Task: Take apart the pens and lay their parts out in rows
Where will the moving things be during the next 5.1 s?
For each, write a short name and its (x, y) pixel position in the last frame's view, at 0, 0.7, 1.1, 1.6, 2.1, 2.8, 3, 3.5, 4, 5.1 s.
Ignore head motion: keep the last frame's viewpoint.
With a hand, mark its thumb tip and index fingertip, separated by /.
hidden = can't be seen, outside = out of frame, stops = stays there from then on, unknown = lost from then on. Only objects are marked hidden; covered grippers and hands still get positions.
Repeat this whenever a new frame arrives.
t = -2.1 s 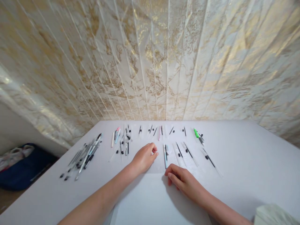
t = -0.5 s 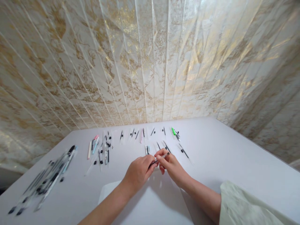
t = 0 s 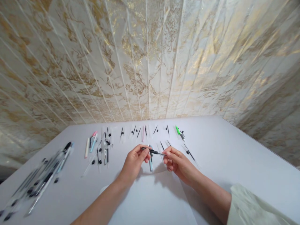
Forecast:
clear pen with black grip: (157, 153) (166, 186) (165, 182) (165, 182) (166, 184) (165, 183) (166, 183) (166, 178) (165, 180) (165, 172)
pen cap with black clip: (145, 149) (154, 164) (148, 157) (137, 150) (142, 144) (143, 148) (141, 148) (140, 146) (145, 151) (144, 150)
left hand: (149, 149)/(151, 150) (160, 164)/(169, 166) (150, 156)/(161, 163) (141, 151)/(140, 146) (145, 148)/(142, 147) (145, 149)/(142, 147) (142, 148)/(142, 146) (140, 148)/(142, 145) (143, 152)/(147, 149) (159, 152)/(166, 154)
right hand: (166, 151)/(165, 156) (159, 169)/(162, 181) (158, 168)/(161, 185) (157, 166)/(153, 172) (156, 170)/(153, 174) (156, 171)/(153, 174) (156, 169)/(153, 174) (158, 164)/(154, 169) (157, 165)/(154, 170) (163, 157)/(157, 166)

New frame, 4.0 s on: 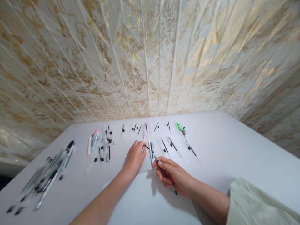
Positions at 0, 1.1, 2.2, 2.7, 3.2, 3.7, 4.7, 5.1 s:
clear pen with black grip: (166, 176) (166, 168) (164, 144) (163, 146) (163, 145) (166, 139) (164, 142) (164, 143)
small silver pen tip: hidden hidden (154, 145) (153, 146) (152, 146) (141, 139) (142, 149) (142, 152)
left hand: (144, 149)/(147, 146) (159, 148)/(166, 151) (154, 147)/(154, 150) (153, 146)/(150, 155) (152, 145)/(151, 154) (139, 139)/(141, 142) (141, 157)/(142, 154) (140, 155)/(142, 153)
right hand: (157, 161)/(154, 166) (163, 153)/(157, 162) (174, 139)/(175, 144) (172, 141)/(172, 145) (172, 141)/(172, 144) (176, 137)/(175, 139) (173, 139)/(172, 143) (172, 140)/(172, 143)

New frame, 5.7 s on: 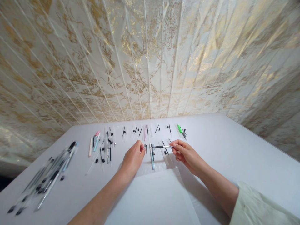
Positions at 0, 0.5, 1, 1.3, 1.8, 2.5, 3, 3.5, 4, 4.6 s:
clear pen with black grip: (164, 147) (164, 147) (164, 145) (165, 145) (163, 147) (160, 150) (143, 147) (140, 156) stops
black ink refill: hidden (153, 146) (137, 137) (140, 149) (141, 159) (143, 159) stops
left hand: (144, 149)/(144, 151) (151, 148)/(151, 152) (130, 135)/(129, 136) (136, 142)/(135, 143) (141, 148)/(140, 151) (155, 149)/(157, 155) (144, 147)/(143, 151) (141, 152)/(138, 156) (140, 151)/(140, 156) (111, 165)/(112, 167)
right hand: (173, 144)/(172, 147) (173, 143)/(172, 146) (172, 144)/(171, 146) (173, 143)/(172, 146) (171, 145)/(170, 148) (167, 155)/(162, 151) (163, 173)/(152, 167) (161, 176)/(153, 178) (160, 176)/(153, 178) (159, 177)/(154, 180)

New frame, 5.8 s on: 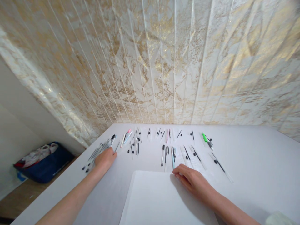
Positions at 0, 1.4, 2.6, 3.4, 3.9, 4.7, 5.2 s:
slim translucent pen with black end: (104, 152) (191, 178) (189, 177) (186, 176) (190, 177) (189, 178) (187, 182)
clear pen cap: hidden hidden hidden hidden (173, 154) (164, 144) (157, 147)
left hand: (115, 153)/(113, 157) (183, 154)/(192, 159) (180, 152)/(189, 158) (181, 157)/(195, 175) (176, 148)/(178, 147) (169, 142)/(168, 145) (157, 148)/(160, 149)
right hand: (180, 176)/(175, 178) (183, 158)/(184, 170) (184, 157)/(181, 172) (183, 164)/(183, 183) (186, 158)/(181, 169) (181, 161)/(178, 171) (176, 166)/(175, 177)

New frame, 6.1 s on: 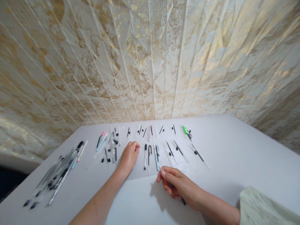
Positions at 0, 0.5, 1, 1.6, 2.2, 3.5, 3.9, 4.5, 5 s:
slim translucent pen with black end: (172, 186) (172, 182) (172, 182) (172, 182) (172, 181) (155, 152) (155, 152) (154, 154) (153, 152)
left hand: (137, 149)/(140, 149) (135, 151)/(140, 147) (140, 148)/(141, 146) (136, 150)/(139, 148) (144, 149)/(146, 147) (160, 151)/(164, 152) (161, 151)/(164, 152) (163, 153)/(166, 153) (158, 149)/(161, 153)
right hand: (160, 169)/(159, 181) (162, 168)/(160, 178) (162, 168)/(160, 178) (162, 168)/(160, 178) (162, 166)/(161, 176) (171, 154)/(172, 167) (172, 153)/(172, 165) (173, 151)/(175, 164) (171, 159)/(173, 165)

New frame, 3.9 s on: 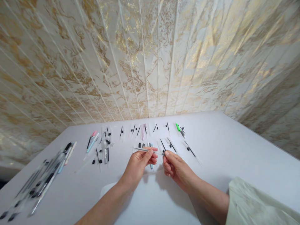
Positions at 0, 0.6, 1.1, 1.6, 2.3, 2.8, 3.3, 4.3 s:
right hand: (165, 151)/(166, 162) (166, 149)/(168, 161) (164, 157)/(166, 163) (164, 153)/(166, 160) (164, 154)/(165, 158) (164, 154)/(166, 160) (164, 154)/(165, 162) (162, 158)/(163, 158)

